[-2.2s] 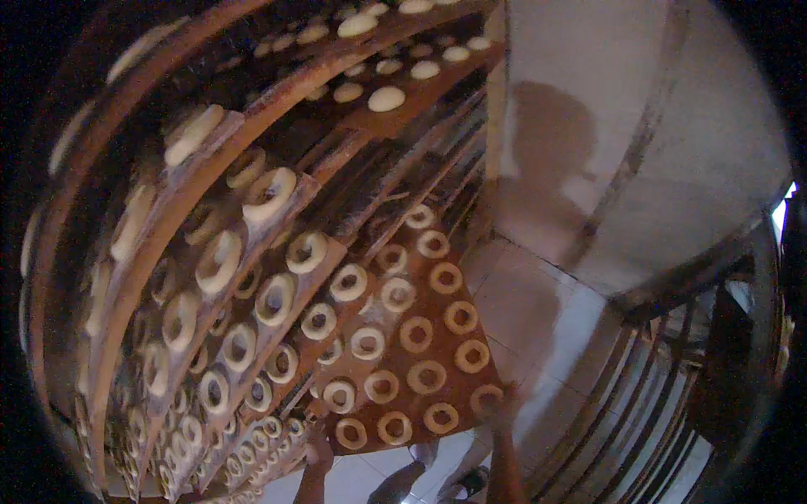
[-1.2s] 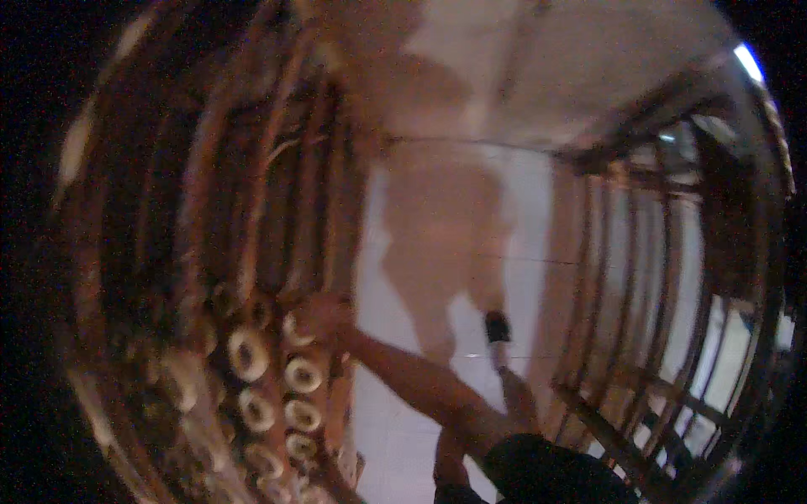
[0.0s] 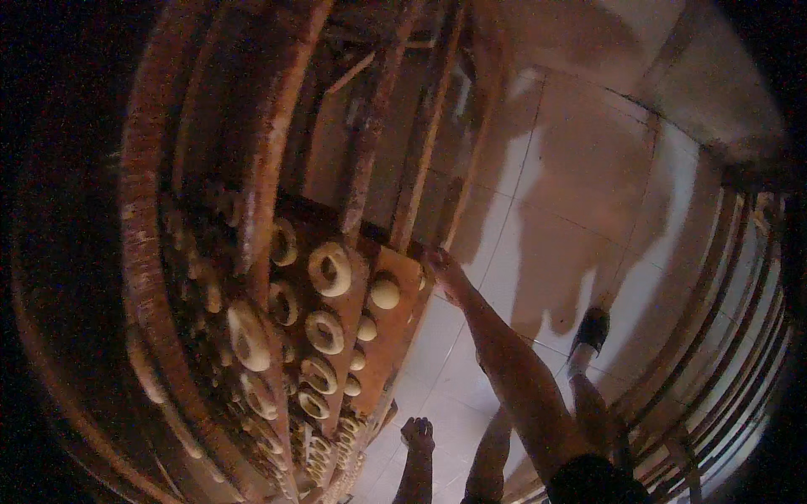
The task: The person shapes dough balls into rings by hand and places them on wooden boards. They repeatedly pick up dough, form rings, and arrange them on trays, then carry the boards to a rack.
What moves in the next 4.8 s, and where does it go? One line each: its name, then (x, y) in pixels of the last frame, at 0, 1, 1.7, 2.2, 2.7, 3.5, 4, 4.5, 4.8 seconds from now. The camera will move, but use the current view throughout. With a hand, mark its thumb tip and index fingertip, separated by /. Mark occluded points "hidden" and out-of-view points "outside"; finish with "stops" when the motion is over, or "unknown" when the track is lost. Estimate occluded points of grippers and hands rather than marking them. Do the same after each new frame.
wooden board of dough balls: hidden (669, 356) hidden hidden outside hidden hidden hidden hidden
wooden board of dough balls: hidden hidden hidden hidden hidden hidden hidden (453, 317) (554, 327)
left hand: (402, 429)/(407, 428) (523, 389)/(528, 370) unknown
right hand: (416, 269)/(412, 262) (660, 457)/(659, 449) outside outside outside outside (443, 270)/(442, 266) (535, 298)/(533, 292) (657, 484)/(658, 465)

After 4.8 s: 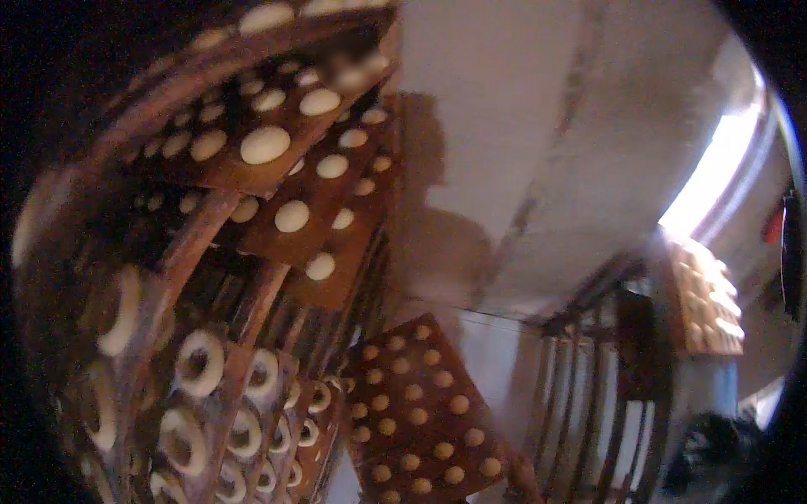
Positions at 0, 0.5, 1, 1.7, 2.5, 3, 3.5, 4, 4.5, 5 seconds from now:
wooden board of dough balls: (416, 413) (575, 501) hidden hidden hidden hidden hidden hidden hidden hidden
pale dough piece: (391, 496) (391, 496) (391, 496) (391, 496) (391, 496) (391, 496) outside outside outside hidden
left hand: (375, 463)/(375, 460) (449, 498)/(452, 484) outside unknown
right hand: (513, 455)/(512, 453) outside unknown

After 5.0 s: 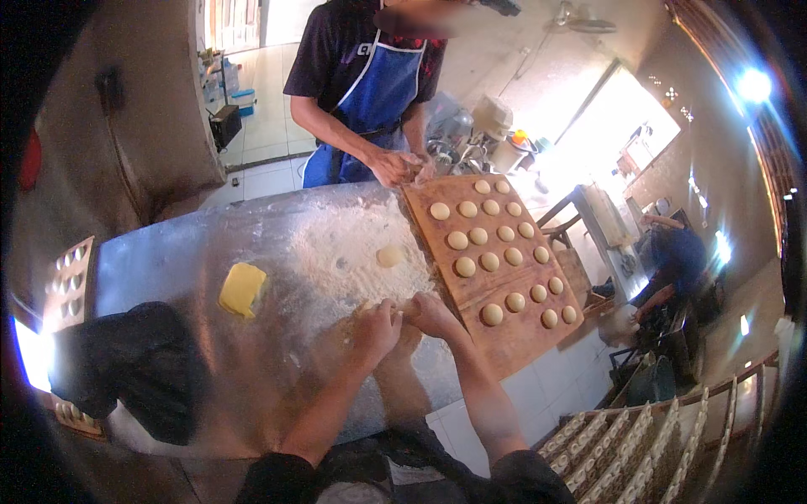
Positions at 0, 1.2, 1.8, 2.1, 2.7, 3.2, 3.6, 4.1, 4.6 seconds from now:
black plastic bag: (136, 369) (136, 369) (136, 369) (136, 369) (136, 369) (143, 373) (141, 378) (145, 377) (133, 394)
pale dough piece: (406, 307) (392, 330) (401, 357) hidden hidden hidden hidden hidden hidden
left hand: (397, 313)/(391, 306) (395, 373)/(389, 353) (407, 360)/(393, 328) (421, 339)/(403, 316) (340, 379)/(334, 363) (317, 433)/(310, 404) (325, 455)/(320, 426) (339, 464)/(336, 434) (331, 416)/(326, 387)
right hand: (408, 313)/(415, 301) (391, 345)/(405, 312) (407, 335)/(404, 317) (413, 336)/(405, 307) (360, 350)/(355, 333) (345, 387)/(372, 361) (340, 409)/(370, 382) (346, 411)/(377, 380) (346, 404)/(366, 371)

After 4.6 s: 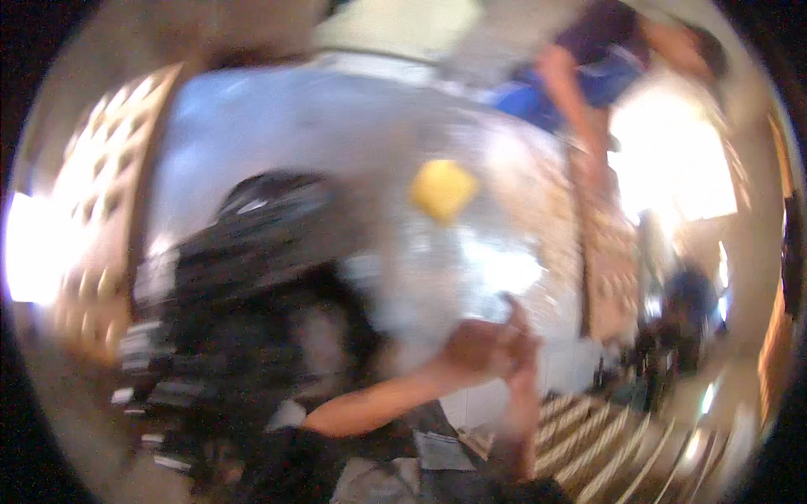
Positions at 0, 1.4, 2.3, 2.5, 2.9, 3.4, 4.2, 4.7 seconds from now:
black plastic bag: (246, 309) (270, 262) stops
pale dough piece: (598, 297) (598, 297) (561, 293) (548, 288) hidden hidden hidden hidden
pale dough piece: (610, 295) (610, 295) (595, 280) (569, 265) (572, 269) (584, 282) (613, 298) (631, 300)
left hand: (513, 359)/(521, 331) (597, 330)/(602, 305) (565, 304)/(566, 287) (548, 288)/(553, 273) (562, 274)/(554, 265) (577, 286)/(581, 269) (608, 281)/(593, 281) (626, 284)/(619, 282)
right hand: (562, 355)/(558, 325) (601, 329)/(613, 309) (593, 280)/(594, 268) (565, 265)/(566, 254) (570, 271)/(575, 260) (572, 276)/(585, 249) (619, 288)/(613, 267) (635, 287)/(629, 269)

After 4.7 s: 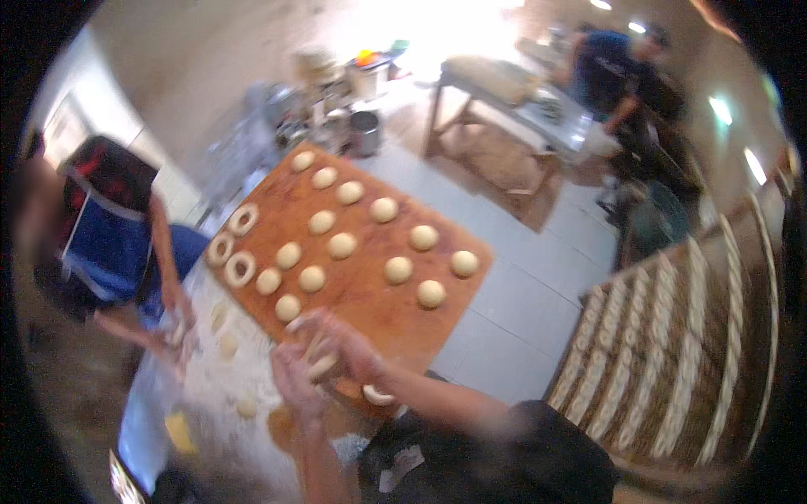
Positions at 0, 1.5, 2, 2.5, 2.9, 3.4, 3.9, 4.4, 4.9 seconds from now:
pale dough piece: (320, 365) (346, 344) stops
pale dough piece: (398, 270) (398, 270) (405, 258) (259, 352) (254, 360) (249, 370) stops
pale dough piece: (430, 294) (430, 294) (447, 274) (286, 363) (272, 370) (261, 394) (260, 407) (310, 372) (389, 325)
left hand: (297, 353)/(301, 349) (343, 345)/(302, 332) (423, 251)/(409, 246) (275, 353)/(266, 342) (259, 372)/(254, 368) (269, 399)/(256, 390) (253, 403)/(245, 391) (284, 361)/(294, 352) (356, 311)/(358, 307)
right hand: (305, 347)/(289, 326) (346, 331)/(329, 287) (438, 280)/(446, 267) (292, 360)/(285, 349) (285, 364)/(284, 350) (263, 380)/(247, 348) (252, 383)/(250, 354) (301, 351)/(279, 329) (408, 280)/(363, 282)

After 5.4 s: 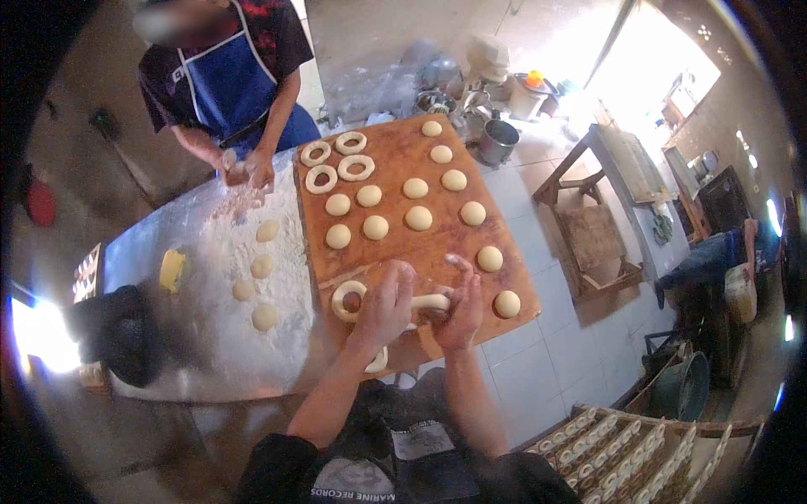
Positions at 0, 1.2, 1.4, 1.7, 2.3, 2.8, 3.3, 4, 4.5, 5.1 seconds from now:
pale dough piece: (429, 306) (421, 339) stops
pale dough piece: (489, 258) (489, 258) (487, 247) (404, 246) (227, 256) (226, 255) (226, 255) hidden hidden hidden
pale dough piece: (507, 304) (510, 304) (495, 291) (451, 283) (289, 282) (234, 277) (217, 287) (352, 268) (453, 272) (480, 300)
left hand: (409, 275)/(406, 273) (481, 259)/(471, 239) (503, 259)/(498, 244) (418, 249)/(411, 231) (257, 263)/(253, 259) (242, 289)/(238, 277) (209, 283)/(207, 269) (323, 246)/(337, 251) (437, 248)/(433, 251) (469, 257)/(465, 268)
right hand: (440, 281)/(433, 258) (518, 305)/(531, 304) (497, 296)/(509, 293) (449, 288)/(454, 264) (295, 287)/(303, 273) (248, 270)/(247, 245) (237, 251)/(236, 239) (369, 230)/(354, 209) (459, 245)/(452, 222) (498, 269)/(489, 243)

